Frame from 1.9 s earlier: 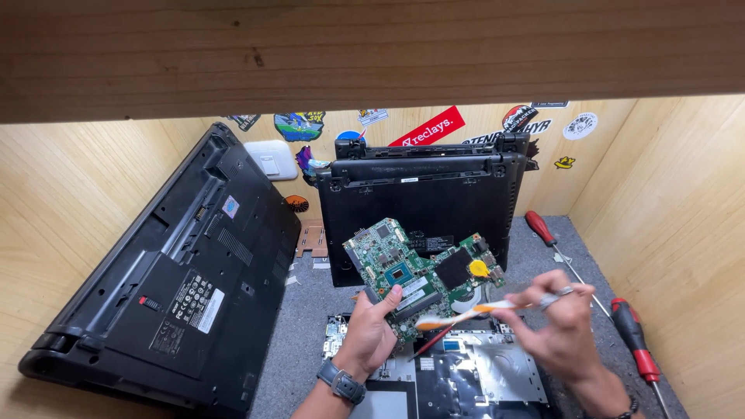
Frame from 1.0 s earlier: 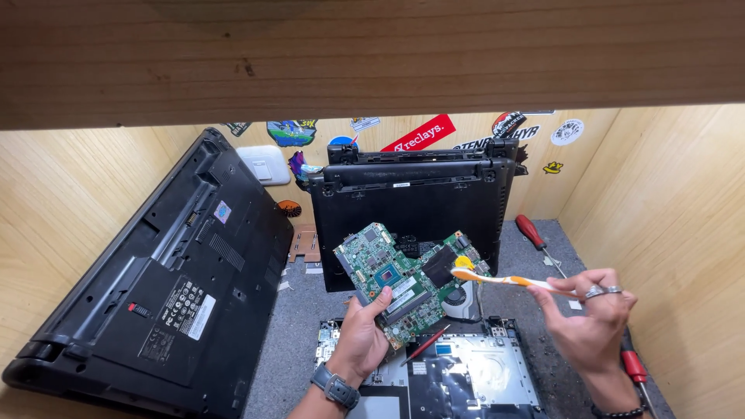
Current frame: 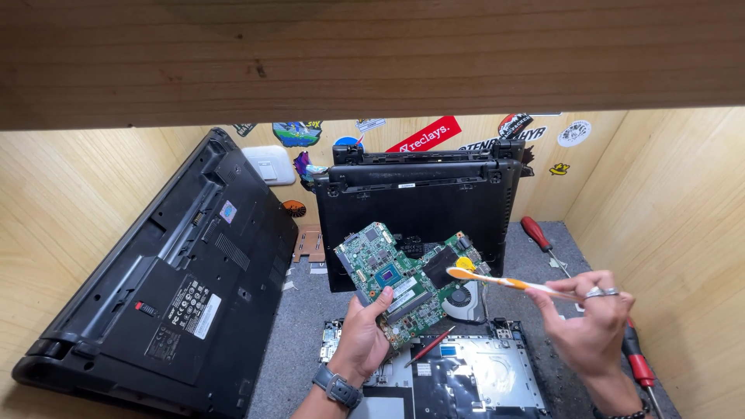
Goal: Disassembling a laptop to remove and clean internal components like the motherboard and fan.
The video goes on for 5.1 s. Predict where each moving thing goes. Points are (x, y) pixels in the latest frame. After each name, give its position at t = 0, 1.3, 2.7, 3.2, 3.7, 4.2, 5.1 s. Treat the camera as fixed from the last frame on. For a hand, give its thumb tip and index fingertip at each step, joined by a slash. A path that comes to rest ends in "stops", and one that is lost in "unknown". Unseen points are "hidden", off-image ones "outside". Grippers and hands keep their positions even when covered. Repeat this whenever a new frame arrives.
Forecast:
green laptop motherboard: (407, 282) (425, 303) stops
orange and white toothbrush: (520, 285) (489, 328) (481, 341) (473, 347) (472, 372) (481, 375) (584, 306)
left hand: (395, 292)/(354, 299) (411, 303)/(396, 298) (410, 303)/(398, 299) (412, 306)/(400, 299) (409, 304)/(397, 298) (408, 304)/(395, 293) (406, 306)/(393, 292)
right hand: (527, 293)/(545, 290) (489, 326)/(483, 322) (483, 325)/(480, 325) (483, 328)/(479, 329) (490, 330)/(475, 321) (484, 332)/(487, 323) (514, 313)/(509, 315)

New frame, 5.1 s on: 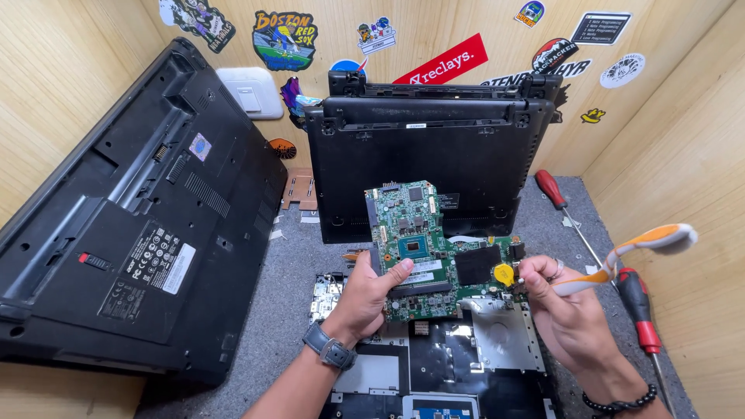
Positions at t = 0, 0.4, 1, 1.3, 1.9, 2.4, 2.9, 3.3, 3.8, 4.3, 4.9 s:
green laptop motherboard: (428, 257) (428, 257) (437, 266) (437, 267) (437, 269) (438, 270) (429, 262) (428, 258) (430, 261) (411, 240) (388, 224)
orange and white toothbrush: (608, 270) (628, 259) (505, 327) (489, 353) (475, 347) (475, 356) (492, 375) (498, 371) (485, 370) (524, 260) (493, 246)
left hand: (409, 262)/(393, 245) (408, 261)/(389, 244) (420, 269)/(396, 253) (418, 272)/(387, 253) (419, 272)/(404, 259) (420, 272)/(384, 251) (411, 264)/(398, 248) (411, 261)/(398, 248) (412, 262)/(396, 250) (393, 245)/(379, 238) (377, 234)/(347, 242)
right hand: (527, 273)/(520, 276) (537, 272)/(532, 277) (507, 291)/(503, 296) (502, 299)/(494, 299) (515, 286)/(487, 294) (517, 292)/(481, 305) (485, 314)/(479, 309) (482, 313)/(492, 298) (481, 303)/(489, 303) (519, 273)/(541, 272) (527, 268)/(511, 236)

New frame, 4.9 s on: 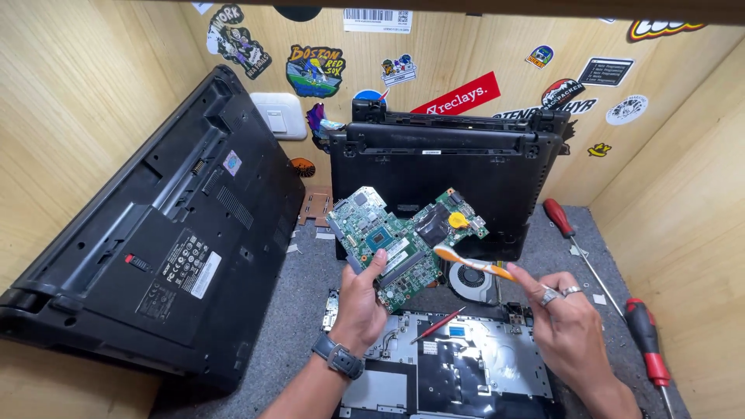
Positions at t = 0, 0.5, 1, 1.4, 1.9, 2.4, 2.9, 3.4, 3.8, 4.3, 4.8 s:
green laptop motherboard: (399, 246) (408, 247) (429, 253) (442, 284) (454, 305) (455, 306) (456, 308) (458, 313) (456, 316) (465, 318) (463, 319)
orange and white toothbrush: (501, 271) (495, 267) (458, 301) (504, 268) (494, 285) (519, 262) (487, 290) (528, 264) (502, 283) (524, 264) (512, 270)
left hand: (389, 254)/(358, 261) (394, 258)/(375, 262) (382, 252)/(386, 254) (396, 258)/(395, 264) (411, 266)/(410, 277) (412, 266)/(411, 275) (416, 265)/(420, 276) (417, 266)/(414, 275) (417, 267)/(421, 289) (454, 305)/(435, 306) (453, 301)/(427, 304)
right hand: (534, 294)/(518, 262) (522, 300)/(504, 271) (513, 311)/(476, 289) (543, 287)/(520, 269) (542, 291)/(516, 275) (549, 276)/(532, 262) (518, 286)/(513, 280) (546, 275)/(547, 265) (520, 292)/(518, 279) (541, 276)/(541, 263) (531, 281)/(532, 264)

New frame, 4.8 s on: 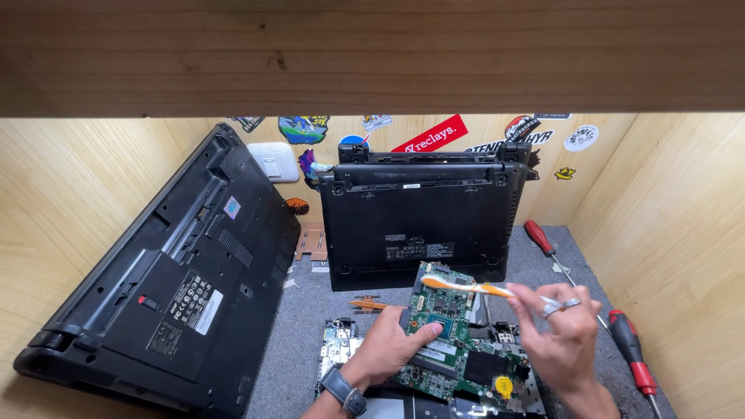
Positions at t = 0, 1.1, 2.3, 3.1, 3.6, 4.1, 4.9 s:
green laptop motherboard: (452, 340) (441, 330) (447, 351) (444, 353) (443, 351) (442, 350) (452, 359)
orange and white toothbrush: (494, 290) (519, 284) (514, 321) (514, 321) (500, 334) (492, 335) (478, 343)
left hand: (441, 323)/(417, 328) (425, 310)/(414, 303) (436, 331)/(429, 314) (438, 334)/(441, 324) (440, 338)/(446, 328) (438, 336)/(443, 325) (438, 332)/(437, 313)
right hand: (512, 299)/(511, 282) (540, 295)/(539, 283) (510, 329)/(529, 317) (514, 327)/(531, 314) (504, 334)/(520, 321) (500, 333)/(513, 320) (490, 344)/(503, 327)

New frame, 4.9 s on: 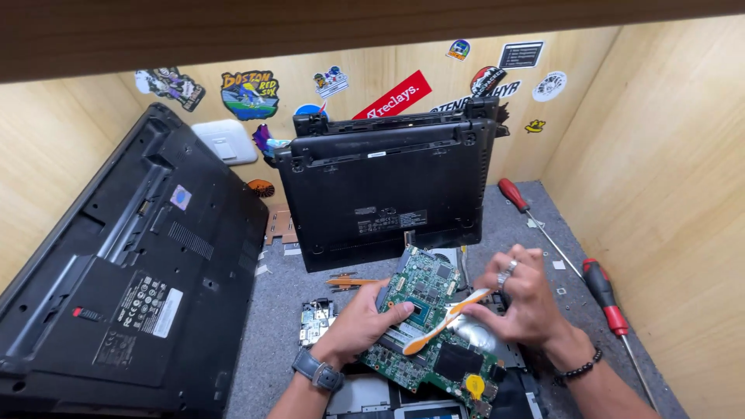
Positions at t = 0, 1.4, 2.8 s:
green laptop motherboard: (431, 328) (347, 246) (359, 366)
orange and white toothbrush: (456, 310) (484, 262) (426, 359)
left hand: (414, 303)/(414, 284) (317, 250)/(307, 245) (323, 376)/(297, 372)
right hand: (467, 310)/(480, 290) (492, 269)/(500, 274) (439, 360)/(467, 345)

